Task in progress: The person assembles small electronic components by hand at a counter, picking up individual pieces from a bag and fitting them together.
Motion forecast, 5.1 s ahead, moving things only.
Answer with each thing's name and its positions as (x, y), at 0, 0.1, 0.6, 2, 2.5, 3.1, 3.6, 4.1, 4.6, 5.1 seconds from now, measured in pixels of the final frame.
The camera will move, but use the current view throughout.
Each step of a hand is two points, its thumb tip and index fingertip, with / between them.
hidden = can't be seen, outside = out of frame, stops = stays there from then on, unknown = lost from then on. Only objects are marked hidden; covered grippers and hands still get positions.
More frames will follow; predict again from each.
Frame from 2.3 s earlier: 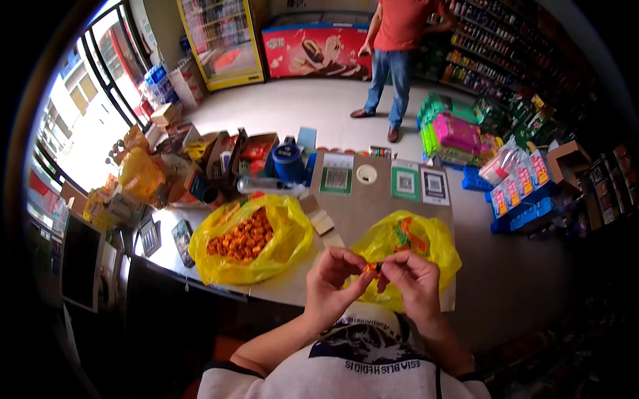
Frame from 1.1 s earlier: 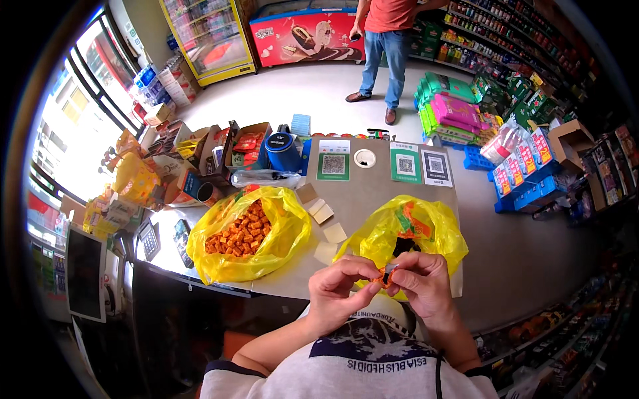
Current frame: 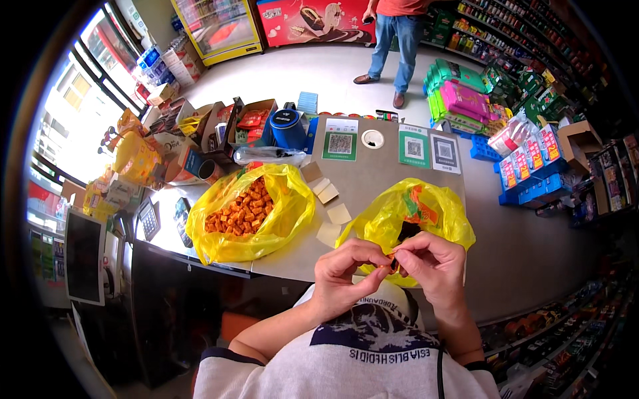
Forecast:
small black piece in orange wrapper: (393, 263) (393, 262) (392, 262) (390, 268) (387, 263) (390, 272) (385, 274) (388, 272) (370, 260) hidden
left hand: (383, 273)/(383, 262) (384, 272)/(384, 262) (384, 269)/(384, 257) (384, 271)/(388, 255) (382, 265)/(385, 250) (381, 273)/(382, 261) (384, 279)/(380, 265) (386, 281)/(380, 266) (374, 268)/(364, 256) (237, 209)/(237, 197)
right hand: (400, 259)/(398, 249) (400, 257)/(397, 248) (400, 260)/(398, 252) (395, 274)/(397, 262) (393, 270)/(396, 261) (395, 275)/(397, 265) (393, 277)/(395, 266) (389, 279)/(392, 266) (381, 256)/(374, 255) (422, 239)/(425, 230)

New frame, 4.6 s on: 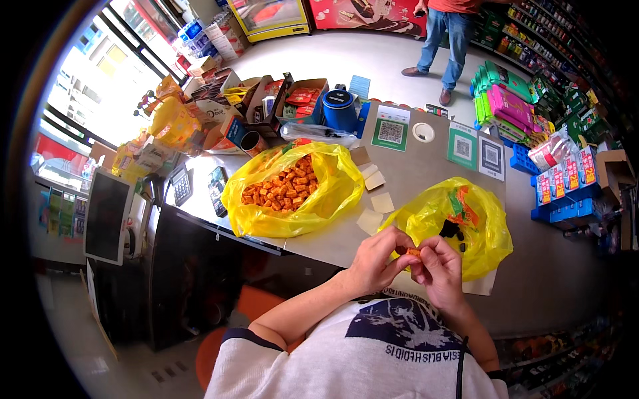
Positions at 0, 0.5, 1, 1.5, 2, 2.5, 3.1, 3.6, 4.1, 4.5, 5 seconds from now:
small black block: hidden hidden hidden (439, 243) (411, 237) (395, 231) (401, 244) (417, 249) (416, 251) (414, 251) (382, 248)
square orange wrapper with pale backing: (369, 221) (369, 221) (376, 219) (370, 222) (369, 219) (365, 220) (390, 236) (400, 237) (411, 247) (413, 246) (380, 246)
left hand: (415, 261)/(408, 248) (280, 183)/(281, 171) (371, 228)/(369, 211) (367, 232)/(362, 214) (362, 226)/(355, 214) (358, 226)/(353, 226) (386, 231)/(385, 235) (391, 238)/(389, 228) (400, 245)/(403, 235) (402, 245)/(405, 235) (377, 246)/(377, 234)
right hand: (425, 251)/(417, 248) (460, 240)/(464, 232) (439, 254)/(446, 247) (440, 247)/(443, 240) (410, 243)/(410, 235) (394, 236)/(394, 228) (402, 250)/(399, 238) (418, 256)/(416, 240) (422, 259)/(429, 247) (420, 260)/(426, 248) (413, 204)/(416, 197)

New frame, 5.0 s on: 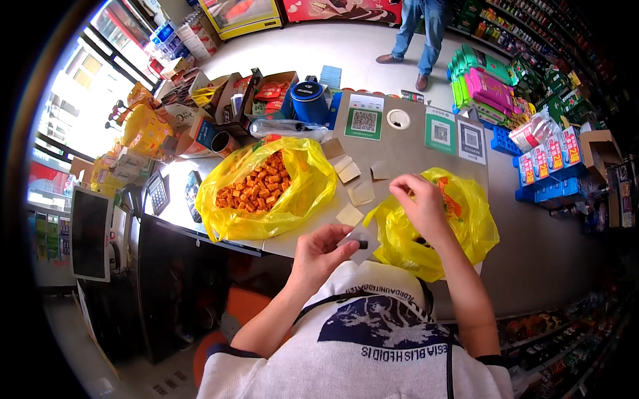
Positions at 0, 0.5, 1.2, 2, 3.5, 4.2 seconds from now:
small black block: (362, 244) (341, 251) (341, 251) (370, 239) (406, 249) (400, 251)
square orange wrapper with pale backing: (359, 243) (339, 250) (339, 249) (368, 238) (408, 246) (402, 249)
square orange wrapper with pale backing: (380, 172) (370, 171) (357, 190) (363, 185) stops
left hand: (358, 243)/(357, 230) (335, 253)/(333, 241) (335, 251)/(334, 240) (363, 242)/(360, 227) (394, 249)/(394, 249) (392, 258)/(390, 249)
right hand: (393, 196)/(396, 189) (377, 181)/(378, 175) (362, 210)/(358, 198) (391, 236)/(381, 234) (414, 255)/(414, 247) (407, 260)/(406, 252)

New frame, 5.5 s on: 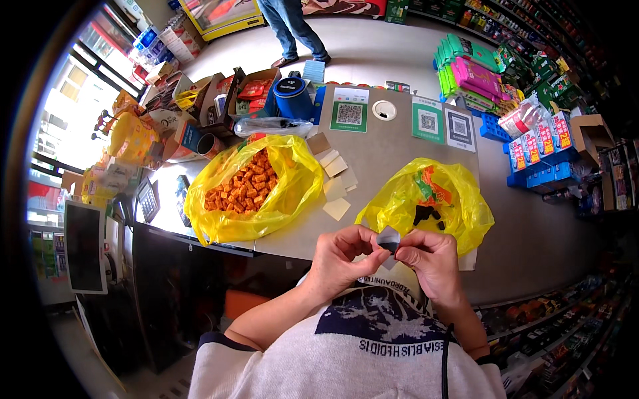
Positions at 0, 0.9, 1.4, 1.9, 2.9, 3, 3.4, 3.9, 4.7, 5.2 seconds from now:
square orange wrapper with pale backing: (388, 243) (393, 242) (398, 248) (398, 253) (398, 249) (398, 250) (393, 259) (393, 262) (392, 261) (396, 254)
left hand: (386, 254)/(381, 249) (386, 258)/(387, 246) (387, 259)/(377, 246) (392, 266)/(381, 250) (388, 266)/(384, 252) (387, 265)/(385, 252) (384, 265)/(382, 253) (387, 269)/(386, 246) (382, 265)/(390, 253) (387, 257)/(391, 248)
right hand: (398, 253)/(395, 246) (396, 253)/(401, 247) (411, 245)/(404, 243) (405, 240)/(402, 235) (408, 253)/(404, 250) (407, 253)/(402, 249) (403, 257)/(396, 247) (401, 273)/(398, 259) stops

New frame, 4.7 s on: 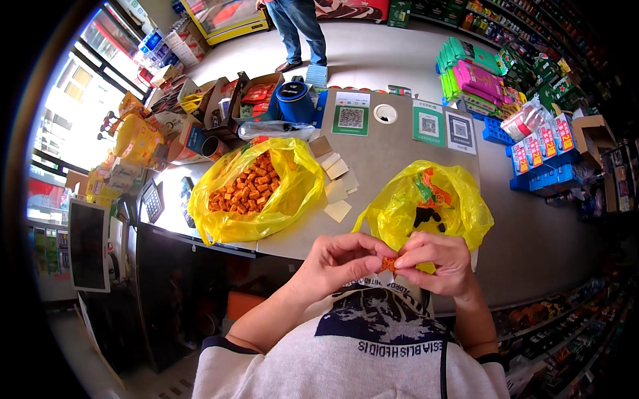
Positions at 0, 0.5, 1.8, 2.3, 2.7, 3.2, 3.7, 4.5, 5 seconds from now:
square orange wrapper with pale backing: (389, 263) (394, 257) hidden (393, 234) (401, 202) (399, 214) (401, 221) (407, 231) (402, 233)
left hand: (379, 267)/(387, 255) (384, 260)/(389, 251) (385, 253)/(388, 228) (380, 233)/(381, 206) (388, 236)/(380, 206) (393, 236)/(382, 221) (390, 237)/(381, 222) (391, 247)/(387, 236) (389, 248)/(387, 237)
right hand: (401, 272)/(400, 264) (399, 271)/(397, 262) (390, 252)/(389, 244) (393, 248)/(391, 231) (416, 213)/(415, 202) (405, 231)/(413, 213) (413, 234)/(411, 220) (415, 239)/(415, 229) (412, 238)/(407, 227)

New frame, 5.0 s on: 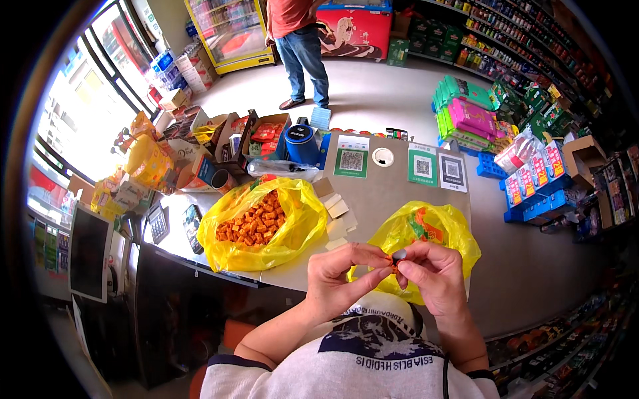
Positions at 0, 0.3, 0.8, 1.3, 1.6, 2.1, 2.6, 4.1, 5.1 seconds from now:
square orange wrapper with pale backing: (395, 261) (399, 265) (396, 278) (394, 274) (398, 274) (402, 277) (400, 286) (397, 275) (397, 268)
left hand: (384, 274)/(382, 264) (386, 274)/(385, 265) (387, 281)/(390, 268) (387, 275)/(391, 265) (389, 276)/(392, 266) (390, 281)/(391, 272) (392, 289)/(390, 276) (404, 284)/(399, 263) (403, 282)/(392, 262)
right hand: (404, 265)/(399, 256) (405, 268)/(401, 259) (402, 285)/(399, 272) (399, 284)/(402, 271) (402, 282)/(405, 271) (403, 283)/(408, 263) (407, 286)/(408, 277) (410, 271)/(403, 266) (412, 254)/(387, 258)

